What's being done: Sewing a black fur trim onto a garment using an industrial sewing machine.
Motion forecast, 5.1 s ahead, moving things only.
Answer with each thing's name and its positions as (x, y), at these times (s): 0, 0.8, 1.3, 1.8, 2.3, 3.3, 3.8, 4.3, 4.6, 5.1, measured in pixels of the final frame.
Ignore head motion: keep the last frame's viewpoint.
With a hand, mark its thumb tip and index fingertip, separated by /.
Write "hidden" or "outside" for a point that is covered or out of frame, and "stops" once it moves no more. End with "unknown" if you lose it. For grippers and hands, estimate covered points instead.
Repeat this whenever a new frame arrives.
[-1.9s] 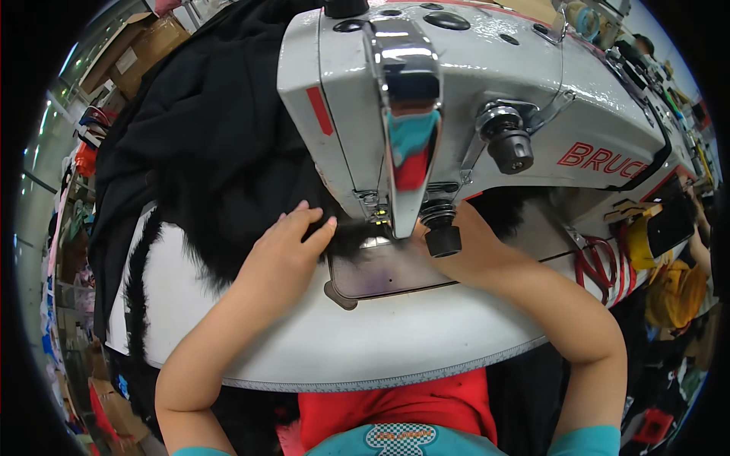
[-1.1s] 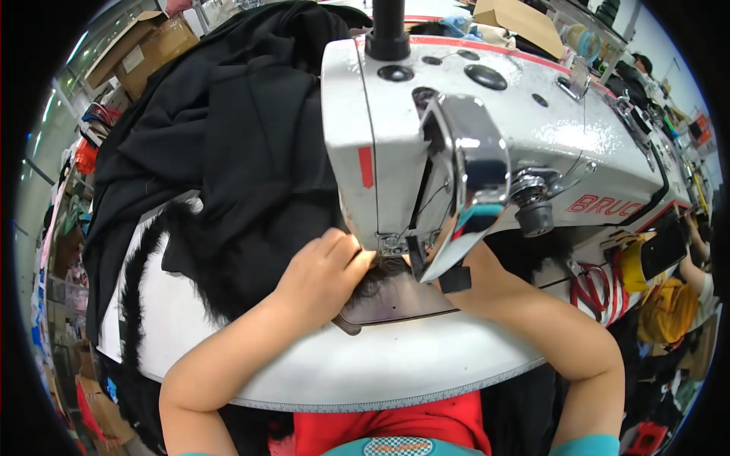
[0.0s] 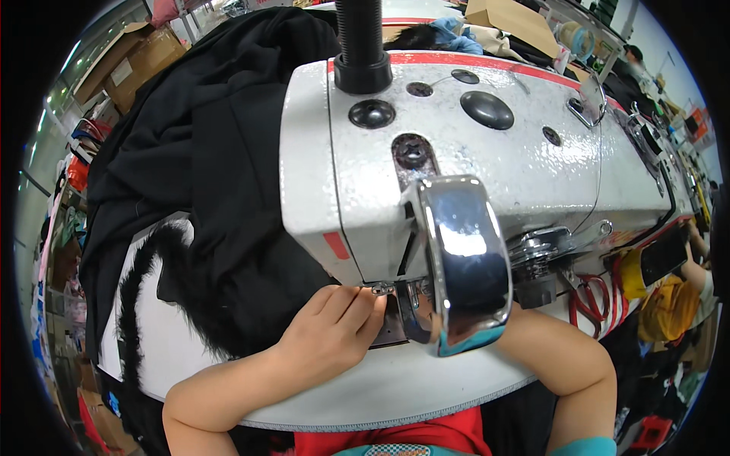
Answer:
black fur trim strip: (213, 331) (213, 334) (214, 331) (211, 330) (212, 330) (217, 318) (219, 319) (219, 317) (220, 321) (221, 333)
left hand: (356, 328)/(370, 302) (343, 327)/(358, 299) (345, 322)/(361, 296) (346, 317)/(358, 294) (345, 318)/(358, 295) (352, 299)/(359, 287) (352, 305)/(345, 305) (348, 299)/(343, 298) (341, 301)/(350, 285) (347, 312)/(366, 287)
right hand: (423, 312)/(417, 306) (424, 317)/(418, 315) (433, 300)/(420, 281) (427, 314)/(417, 302) (433, 313)/(415, 301) (440, 285)/(427, 278) (437, 268)/(427, 253) (428, 273)/(426, 269) (442, 286)/(436, 277) (434, 305)/(429, 295)

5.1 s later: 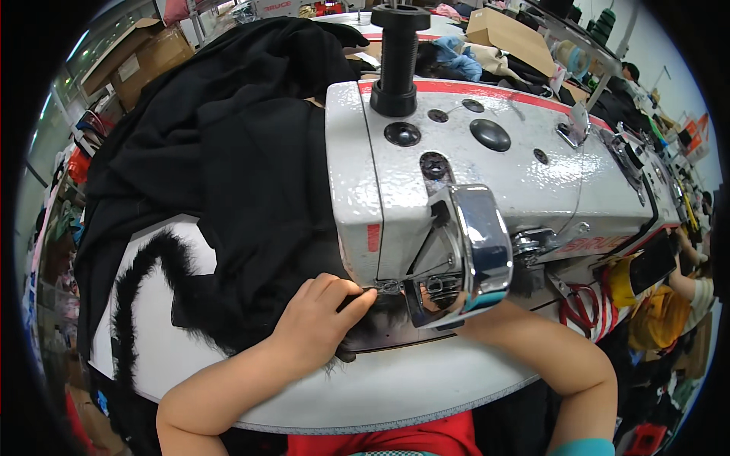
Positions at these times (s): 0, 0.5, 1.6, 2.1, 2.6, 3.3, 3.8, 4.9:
black garment: (237, 174) (224, 173) (227, 169) (228, 172) (219, 173) (215, 179) (226, 179) (234, 172)
black fur trim strip: (222, 334) (224, 334) (227, 326) (225, 329) (256, 343) (213, 320) (235, 342) (235, 323)
left hand: (348, 317)/(367, 293) (341, 328)/(359, 304) (353, 304)/(348, 303) (348, 300)/(352, 295) (223, 282)/(186, 229) (285, 320)/(288, 291) (336, 368)/(339, 343) (364, 309)/(355, 295)
right hand: (430, 312)/(425, 303) (422, 313)/(421, 308) (433, 289)/(428, 275) (435, 280)/(431, 272) (441, 325)/(423, 308) (426, 309)/(398, 297) (422, 323)/(395, 314) (423, 303)/(421, 303)

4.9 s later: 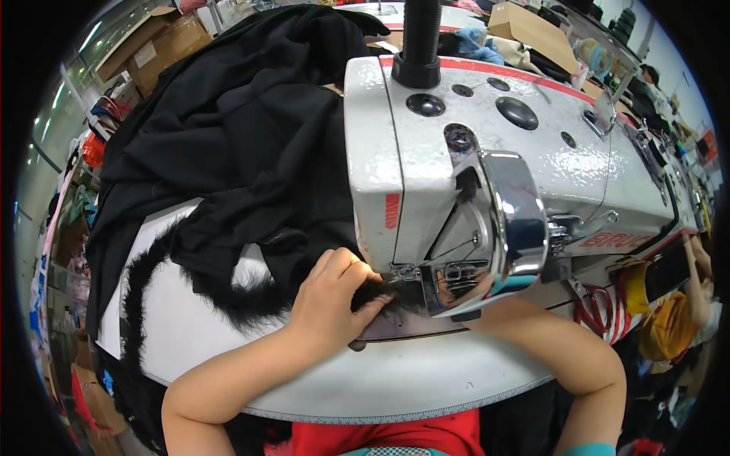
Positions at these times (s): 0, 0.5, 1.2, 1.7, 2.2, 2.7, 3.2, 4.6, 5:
black garment: (251, 154) (244, 151) (233, 153) (219, 145) (239, 153) (238, 153) (234, 148) (252, 154) (250, 153)
black fur trim strip: (245, 306) (247, 300) (246, 309) (249, 314) (245, 309) (249, 308) (243, 302) (260, 312) (261, 314)
left hand: (377, 297)/(369, 282) (372, 303)/(387, 288) (378, 311)/(386, 292) (364, 310)/(381, 296) (363, 310)/(379, 291) (368, 307)/(381, 290) (366, 296)/(364, 290) (375, 311)/(399, 290) (371, 315)/(391, 293)
right hand: (437, 295)/(436, 295) (449, 307)/(453, 299) (432, 307)/(427, 301) (435, 308)/(432, 297) (443, 310)/(437, 302) (446, 304)/(443, 293) (447, 276)/(438, 265) (472, 298)/(452, 277) (449, 303)/(446, 297)

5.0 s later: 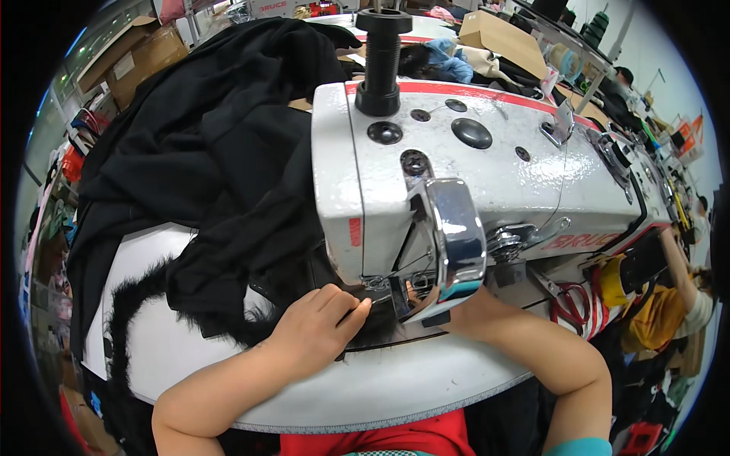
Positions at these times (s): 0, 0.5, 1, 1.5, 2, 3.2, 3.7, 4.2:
black garment: (225, 171) (204, 172) (208, 172) (198, 166) (213, 168) (208, 162) (206, 165) (211, 170)
black fur trim strip: (242, 329) (233, 339) (221, 329) (223, 326) (226, 329) stops
left hand: (348, 326)/(367, 303) (356, 324)/(367, 304) (335, 313)/(348, 299) (339, 306)/(344, 297) (345, 299)/(359, 282) (340, 302)/(342, 297) (319, 303)/(333, 283) (350, 320)/(364, 298)
right hand: (424, 310)/(420, 304) (405, 317)/(398, 309) (395, 311)/(389, 297) (398, 297)/(398, 291) (408, 308)/(407, 306) (397, 303)/(399, 305) (407, 297)/(402, 296) (442, 314)/(422, 300)

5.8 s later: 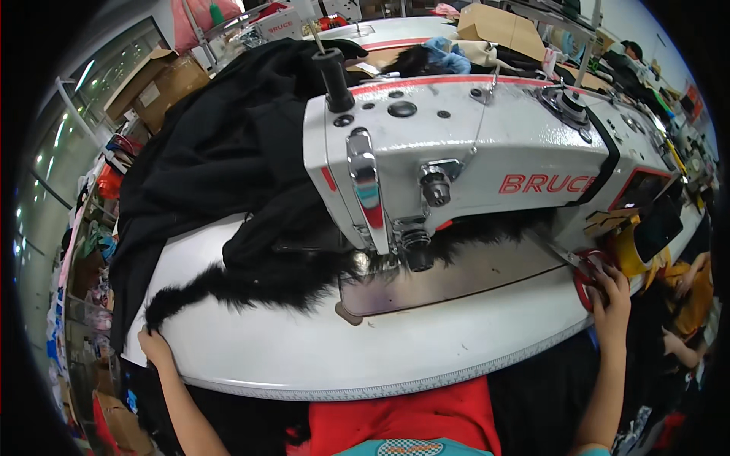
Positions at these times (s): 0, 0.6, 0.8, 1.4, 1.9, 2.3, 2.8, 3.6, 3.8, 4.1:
black garment: (237, 169) (242, 173) (242, 172) (247, 175) (239, 176) (237, 173) (250, 177) stops
black fur trim strip: (274, 288) (249, 248) (252, 249) (257, 258) (256, 259) (258, 252) stops
left hand: (153, 321)/(144, 317) (327, 243)/(339, 229) (319, 259)/(353, 231) (356, 308)/(365, 288) (352, 311)/(354, 293) (358, 289)/(365, 269) (362, 292)/(376, 274) (361, 289)/(369, 267) (366, 291)/(371, 273) (360, 300)/(366, 281)
right hand: (595, 288)/(598, 274) (423, 264)/(422, 258) (429, 255)/(431, 253) (414, 279)/(411, 275) (411, 286)/(408, 281) (433, 274)/(427, 265) (422, 286)/(418, 280) (427, 290)/(417, 274) (422, 293)/(423, 278) (421, 291)/(424, 287)

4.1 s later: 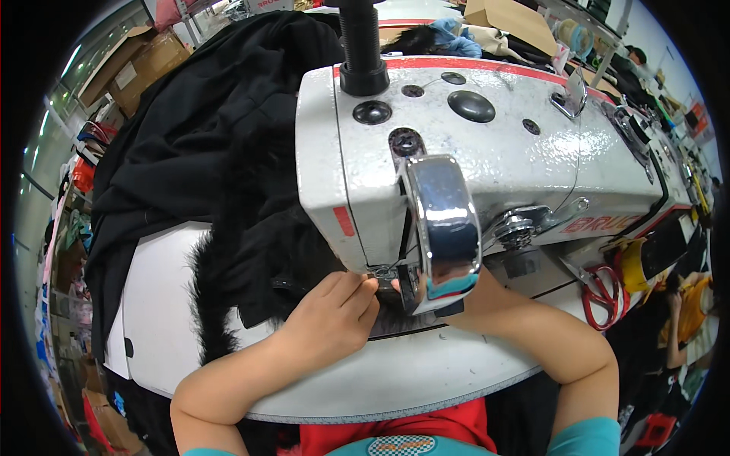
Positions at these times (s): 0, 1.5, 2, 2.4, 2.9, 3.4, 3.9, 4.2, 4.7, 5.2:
black garment: (226, 165) (224, 162) (228, 164) (221, 163) (231, 169) (224, 168) (220, 166) (223, 167) (213, 164) (197, 161)
left hand: (357, 319)/(364, 299) (360, 300)/(359, 297) (362, 292)/(357, 293) (357, 288)/(357, 282) (362, 302)/(380, 279) (354, 307)/(368, 291) (357, 314)/(363, 299) (361, 315)/(374, 292) (350, 316)/(364, 291) (362, 305)/(358, 297)
right hand: (424, 307)/(428, 302) (431, 294)/(430, 289) (434, 288)/(427, 278) (421, 285)/(423, 284) (451, 303)/(432, 287) (428, 297)/(429, 290) (430, 309)/(426, 301) (423, 315)/(419, 309) (403, 314)/(396, 308) (413, 306)/(409, 298)

